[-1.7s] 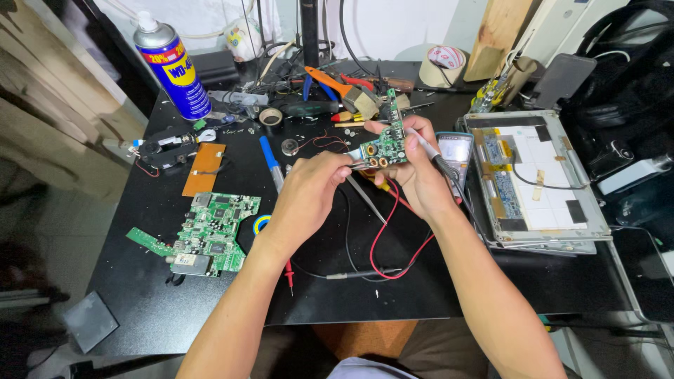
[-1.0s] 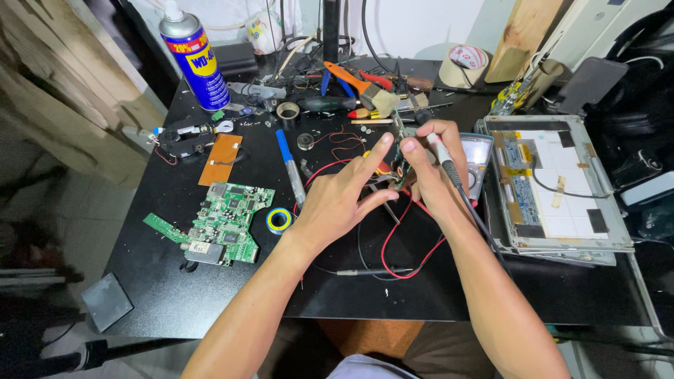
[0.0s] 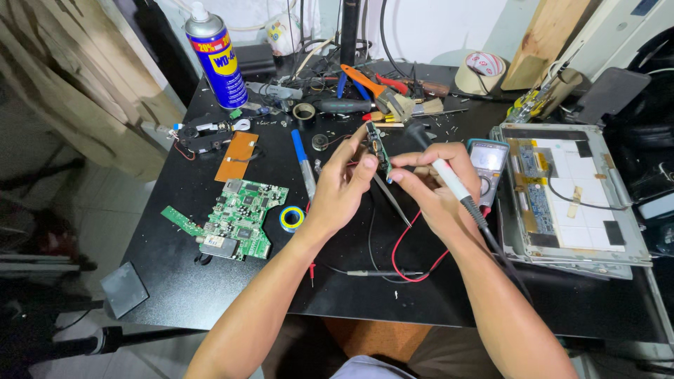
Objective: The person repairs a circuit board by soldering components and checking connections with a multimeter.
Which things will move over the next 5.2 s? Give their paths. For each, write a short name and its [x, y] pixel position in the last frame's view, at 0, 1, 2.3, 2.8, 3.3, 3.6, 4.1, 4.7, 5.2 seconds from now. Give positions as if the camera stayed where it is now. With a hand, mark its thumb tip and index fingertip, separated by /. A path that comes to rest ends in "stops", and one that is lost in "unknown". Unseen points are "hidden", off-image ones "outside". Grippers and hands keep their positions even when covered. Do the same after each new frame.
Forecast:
small green circuit board with ribbon cable: [379, 151] [395, 158] [404, 172] [403, 175] [411, 187] [407, 176] [378, 156] [384, 140] [355, 120]
white-handled soldering iron: [434, 158] [451, 147] [438, 148] [441, 146] [454, 139] [451, 137] [434, 151] [438, 147] [464, 147]
left hand: [373, 159]/[370, 126] [378, 161]/[391, 142] [383, 173]/[379, 162] [379, 171]/[394, 130] [373, 184]/[407, 147] [381, 174]/[398, 143] [375, 179]/[390, 167] [378, 162]/[368, 127] [347, 136]/[346, 105]
right hand: [399, 174]/[425, 157] [398, 175]/[438, 155] [411, 173]/[434, 150] [411, 176]/[438, 147] [412, 171]/[447, 139] [419, 158]/[447, 137] [390, 183]/[425, 159] [392, 174]/[428, 153] [448, 170]/[454, 142]

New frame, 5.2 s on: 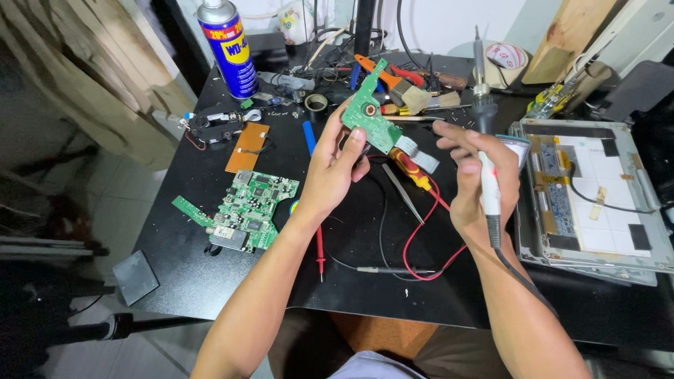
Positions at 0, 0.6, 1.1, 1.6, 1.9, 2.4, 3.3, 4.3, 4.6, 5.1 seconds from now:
white-handled soldering iron: [485, 142] [494, 171] [470, 168] [468, 170] [468, 165] [460, 174] [481, 166] [462, 176] [465, 172] [468, 169]
curved metal tweezers: hidden [336, 136] [335, 139] [336, 139] [336, 139] [336, 142] [354, 156] [359, 162] stops
left hand: [361, 129]/[361, 96] [353, 125]/[353, 94] [354, 126]/[356, 95] [354, 127]/[356, 96] [354, 128]/[356, 97] [356, 128]/[357, 98] [355, 127]/[354, 101] [362, 134]/[364, 107] stops
right hand: [467, 166]/[474, 136] [500, 171]/[478, 156] [475, 159]/[458, 153] [469, 161]/[454, 154] [472, 156]/[454, 151] [459, 168]/[448, 158] [487, 174]/[481, 150] [461, 167]/[451, 160] [464, 163]/[452, 159] [469, 156]/[455, 155]

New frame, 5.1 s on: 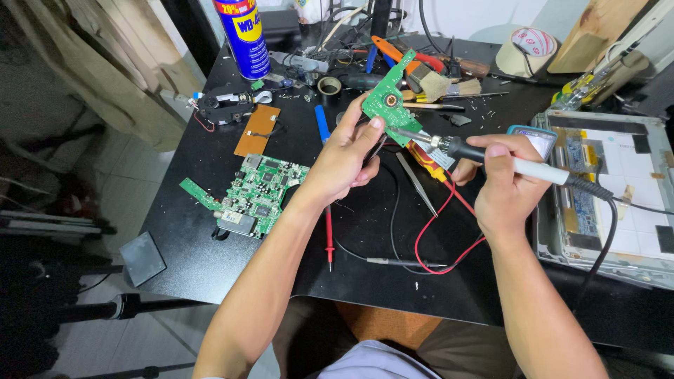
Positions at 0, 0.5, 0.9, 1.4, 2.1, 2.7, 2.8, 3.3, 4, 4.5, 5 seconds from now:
small green circuit board with ribbon cable: [390, 105] [387, 106] [410, 117] [417, 117] [424, 146] [407, 175] [408, 175] [427, 139] [425, 110] [402, 101] [395, 95]
white-handled soldering iron: [492, 159] [500, 144] [457, 141] [463, 140] [453, 146] [452, 150] [453, 150] [460, 144] [459, 149] [475, 154] [491, 155]
curved metal tweezers: [374, 151] [373, 149] [377, 143] [390, 146] [399, 151] [384, 144] [385, 144] [379, 140] [371, 135] [358, 124] [355, 119]
left hand: [380, 120]/[384, 94] [377, 121]/[381, 98] [404, 141]/[409, 109] [416, 145]/[404, 105] [418, 158]/[415, 139] [409, 159]/[410, 147] [409, 158]/[411, 146] [412, 149]/[415, 130] [406, 141]/[401, 99] [384, 128]/[379, 85] [378, 123]/[373, 80]
right hand: [495, 145]/[478, 144] [497, 166]/[494, 133] [416, 158]/[437, 143] [430, 146]/[444, 139] [431, 148]/[436, 136] [429, 150]/[431, 141] [431, 150]/[433, 141] [438, 146]/[445, 135] [425, 157]/[437, 149] [466, 180]/[474, 138] [486, 154]/[472, 135]

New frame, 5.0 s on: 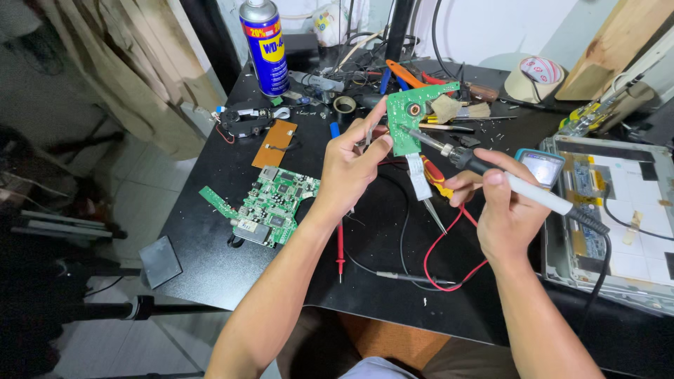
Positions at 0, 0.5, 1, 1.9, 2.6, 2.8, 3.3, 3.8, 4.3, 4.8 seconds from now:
small green circuit board with ribbon cable: [408, 117] [408, 118] [407, 120] [390, 167] [420, 155] stops
white-handled soldering iron: [497, 175] [496, 172] [494, 168] [504, 169] [473, 170] [469, 172] [471, 175] [474, 170] [472, 167] [473, 163]
curved metal tweezers: [369, 137] [369, 137] [371, 137] [371, 160] [380, 157] [384, 158] stops
left hand: [390, 141]/[387, 102] [390, 142]/[386, 103] [390, 143]/[386, 104] [374, 171]/[378, 142] [408, 167]/[414, 161] [415, 172]/[417, 161] [420, 179]/[423, 170] [417, 173]/[421, 166] [415, 165]/[423, 163] [416, 167]/[424, 161]
right hand: [493, 174]/[479, 156] [491, 165]/[477, 153] [493, 159]/[476, 154] [501, 162]/[484, 150] [432, 181]/[463, 165] [426, 183]/[457, 167] [432, 178]/[461, 165] [439, 175]/[466, 161] [435, 176]/[462, 158] [432, 176]/[462, 149]

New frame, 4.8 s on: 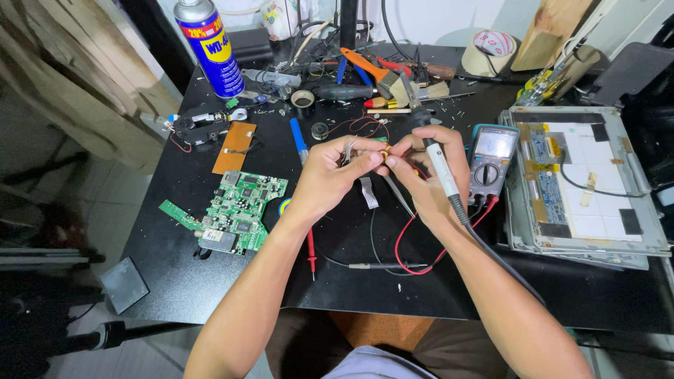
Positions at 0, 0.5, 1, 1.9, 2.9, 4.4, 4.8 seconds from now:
white-handled soldering iron: [431, 144] [427, 143] [433, 143] [435, 139] [492, 118] [339, 112] [431, 83]
small copper ring inductor: [384, 155] [385, 156] [385, 155] [385, 152] [343, 150] [321, 153] [369, 118]
curved metal tweezers: [348, 152] [349, 151] [349, 152] [350, 150] [303, 149] [287, 165] [326, 130]
left hand: [375, 154]/[384, 147] [377, 157]/[385, 151] [376, 156]/[386, 147] [381, 158]/[386, 147] [349, 164]/[343, 147] [326, 162]/[317, 145] [379, 129]/[366, 112]
right hand: [393, 161]/[418, 131] [389, 165]/[416, 134] [395, 161]/[420, 131] [396, 162]/[425, 131] [495, 121]/[490, 93] [325, 111]/[330, 108] [421, 90]/[419, 92]

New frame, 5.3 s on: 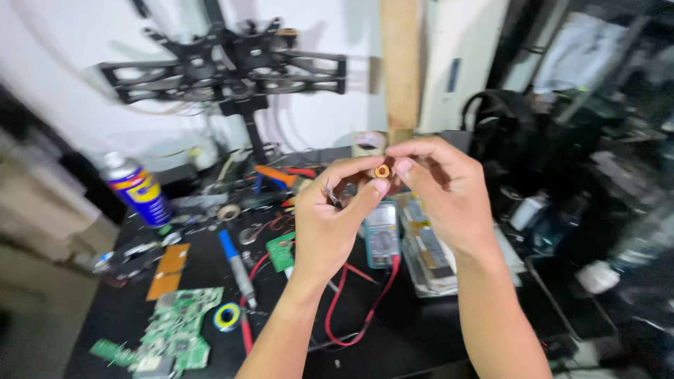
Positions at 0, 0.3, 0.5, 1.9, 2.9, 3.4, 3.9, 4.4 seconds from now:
small copper ring inductor: [382, 171] [395, 162] [402, 170] [405, 138] [387, 152] [377, 166] [370, 205] hidden
curved metal tweezers: [332, 195] [342, 187] [345, 191] [329, 152] hidden hidden [300, 239] hidden
left hand: [382, 187]/[381, 161] [390, 178]/[385, 157] [395, 179]/[395, 159] [363, 137]/[374, 115] [313, 219]/[299, 221] [313, 211]/[302, 206] [369, 218]/[362, 203] [345, 208]/[339, 201]
right hand: [401, 162]/[393, 152] [409, 177]/[403, 161] [411, 184]/[413, 166] [415, 141]/[410, 124] [387, 163]/[389, 145] [378, 173]/[377, 160] [373, 213]/[373, 198] [374, 255]/[370, 248]

